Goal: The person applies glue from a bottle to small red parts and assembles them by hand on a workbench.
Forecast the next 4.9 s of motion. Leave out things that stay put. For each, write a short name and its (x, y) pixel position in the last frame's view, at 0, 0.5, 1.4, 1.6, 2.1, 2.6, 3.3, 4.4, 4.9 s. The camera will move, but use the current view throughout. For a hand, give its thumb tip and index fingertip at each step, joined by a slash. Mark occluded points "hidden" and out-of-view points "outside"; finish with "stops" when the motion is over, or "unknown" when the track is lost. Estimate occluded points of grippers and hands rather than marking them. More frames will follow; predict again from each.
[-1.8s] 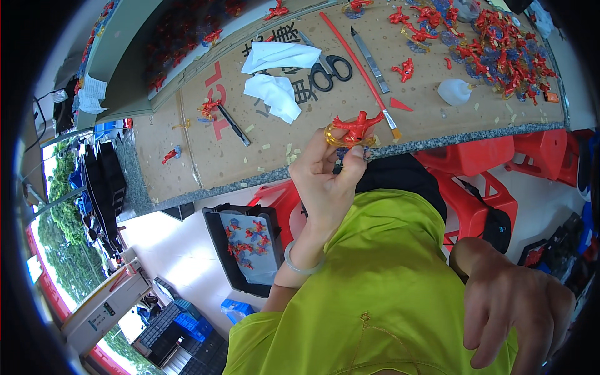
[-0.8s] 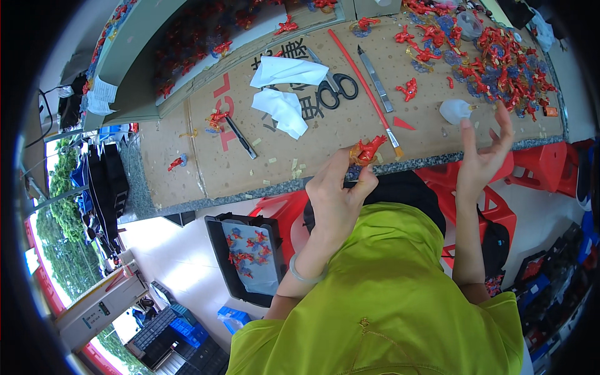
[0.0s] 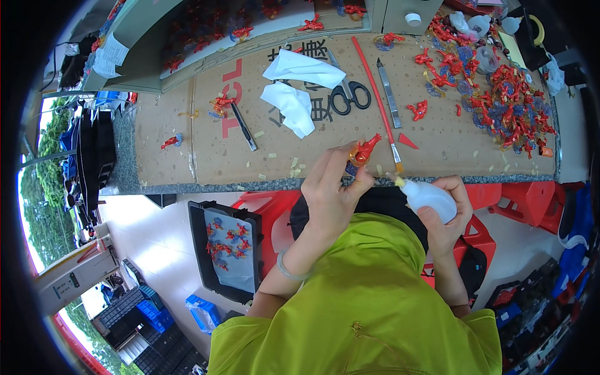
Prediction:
white plastic glue bottle: (428, 200) (428, 200) (418, 205) (441, 202) (460, 140) stops
red figurine with blue base: (363, 153) (368, 157) (368, 156) (363, 154) (367, 159) (391, 187) stops
left hand: (363, 165)/(357, 144) (369, 172)/(361, 149) (368, 171)/(361, 146) (362, 170)/(356, 146) (365, 176)/(363, 155) (387, 201)/(385, 169) (383, 195)/(382, 188) (375, 192)/(377, 193) (372, 191)/(375, 192)
right hand: (416, 208)/(434, 183) (406, 206)/(431, 179) (396, 206)/(426, 185) (423, 205)/(445, 177) (458, 147)/(470, 132) (403, 193)/(406, 182) (401, 189)/(404, 185) stops

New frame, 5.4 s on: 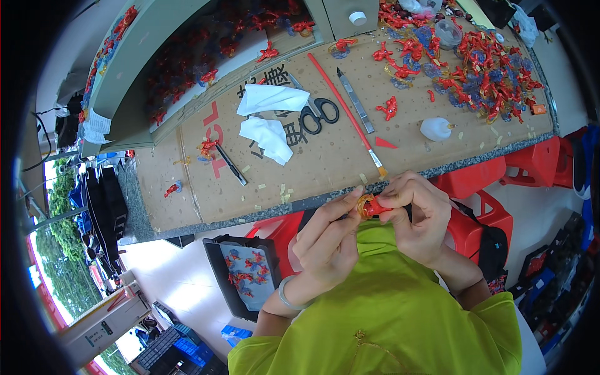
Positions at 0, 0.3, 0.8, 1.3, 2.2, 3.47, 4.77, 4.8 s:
red figurine with blue base: (370, 206) (369, 203) (368, 200) (368, 189) (368, 191) (365, 186) stops
left hand: (351, 211)/(353, 215) (353, 210)/(354, 213) (354, 208)/(353, 208) (358, 201)/(354, 196) (352, 184)/(373, 191) (365, 201)/(345, 170) (357, 198)/(355, 197) (357, 196)/(355, 195)
right hand: (384, 204)/(386, 203) (383, 203)/(387, 202) (376, 201)/(383, 198) (381, 189)/(382, 186) (381, 186)/(383, 180) (379, 183)/(379, 171) (379, 187)/(376, 178) (379, 186)/(376, 177)

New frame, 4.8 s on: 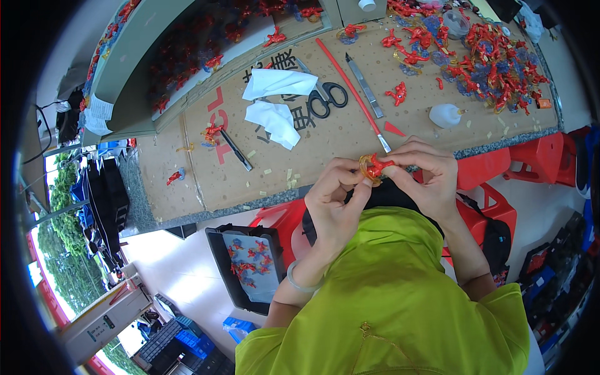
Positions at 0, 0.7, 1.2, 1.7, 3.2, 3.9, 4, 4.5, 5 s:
red figurine with blue base: (373, 169) (378, 163) (375, 172) (372, 178) (363, 186) (371, 178) (363, 178) (250, 245) (231, 255)
left hand: (367, 180)/(366, 178) (375, 183)/(370, 171) (382, 191)/(366, 182) (380, 188)/(360, 188) (350, 168)/(380, 188) (369, 194)/(362, 179) (364, 196)/(356, 181) (249, 249)/(254, 245) (224, 254)/(222, 252)
right hand: (389, 170)/(387, 161) (393, 163)/(397, 158) (391, 172)/(391, 161) (386, 180)/(387, 169) (379, 169)/(374, 167) (379, 163)/(382, 167) (371, 165)/(372, 167) (373, 151)/(368, 149) (360, 168)/(356, 169)

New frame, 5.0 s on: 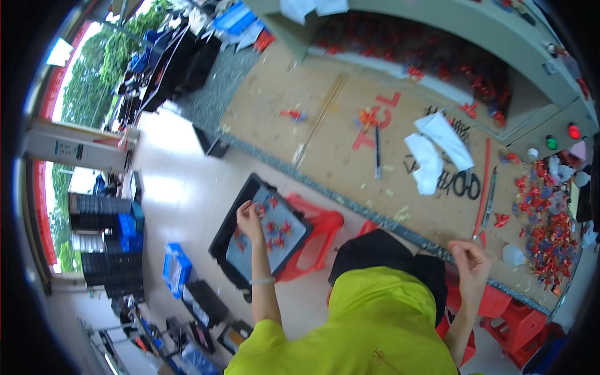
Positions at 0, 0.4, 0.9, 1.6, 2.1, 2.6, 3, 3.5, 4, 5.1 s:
red figurine with blue base: hidden hidden hidden (434, 160) (455, 265) (453, 263) (455, 262) (457, 262) (459, 261) (458, 254)
left hand: (253, 204)/(252, 200) (338, 54)/(339, 45) (354, 7)/outside (425, 151)/(431, 138) (450, 265)/(455, 240) (452, 269)/(457, 241) (454, 265)/(458, 238) (453, 254)/(461, 244) (456, 257)/(462, 239) (445, 255)/(461, 245)
right hand: (458, 248)/(454, 246) (437, 253)/(434, 249) (446, 246)/(443, 244) (463, 258)/(464, 250) (469, 271)/(467, 256) (465, 253)/(458, 256) (466, 252)/(459, 252) (466, 256)/(462, 249) (469, 257)/(466, 250) (464, 255)/(461, 252)

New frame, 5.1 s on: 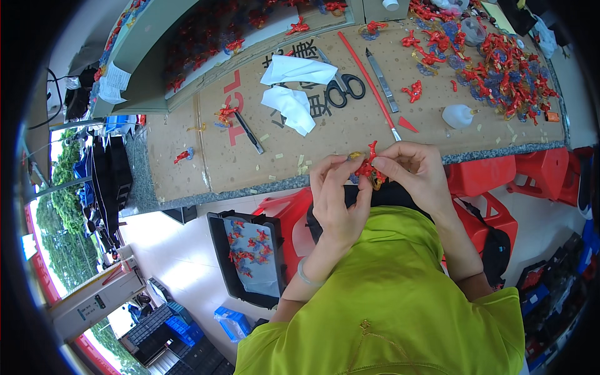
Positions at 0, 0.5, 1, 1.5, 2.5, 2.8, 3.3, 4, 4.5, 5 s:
red figurine with blue base: (368, 167) (376, 165) (380, 166) (362, 172) (366, 178) (366, 178) (362, 169) (372, 177) (245, 225) hidden
left hand: (359, 177)/(354, 159) (362, 179)/(354, 157) (368, 180)/(363, 160) (355, 175)/(353, 169) (341, 163)/(357, 174) (338, 164)/(355, 173) (371, 182)/(353, 151) (375, 190)/(357, 155) (252, 228)/(242, 222) (215, 190)/(209, 185)
right hand: (377, 163)/(375, 162) (387, 154)/(383, 156) (391, 155)/(386, 157) (384, 171)/(381, 167) (389, 167)/(386, 162) (387, 166)/(384, 161) (384, 162)/(384, 161) (382, 164)/(379, 170) (407, 137)/(395, 135) (393, 140)/(384, 139)

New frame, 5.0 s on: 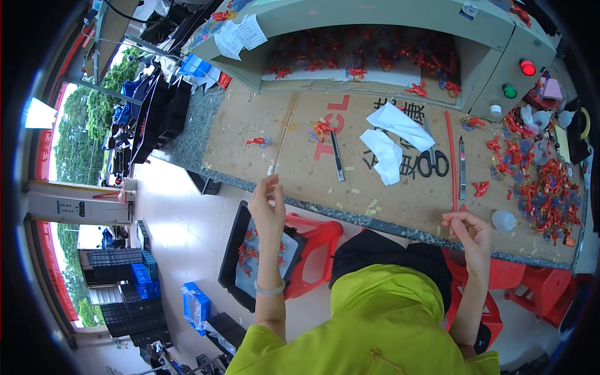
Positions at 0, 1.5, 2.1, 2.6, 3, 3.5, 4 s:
red figurine with blue base: hidden (266, 231) (281, 252) (363, 267) stops
left hand: (277, 188)/(274, 180) (273, 235)/(266, 227) (284, 261)/(271, 250) (362, 280)/(346, 254) (359, 277)/(350, 255) (356, 276)/(355, 257) (350, 274)/(358, 262)
right hand: (454, 219)/(447, 216) (385, 270)/(381, 267) (333, 270)/(328, 261) (368, 259)/(365, 254) (371, 260)/(370, 254) (375, 256)/(370, 255) (374, 264)/(369, 260)

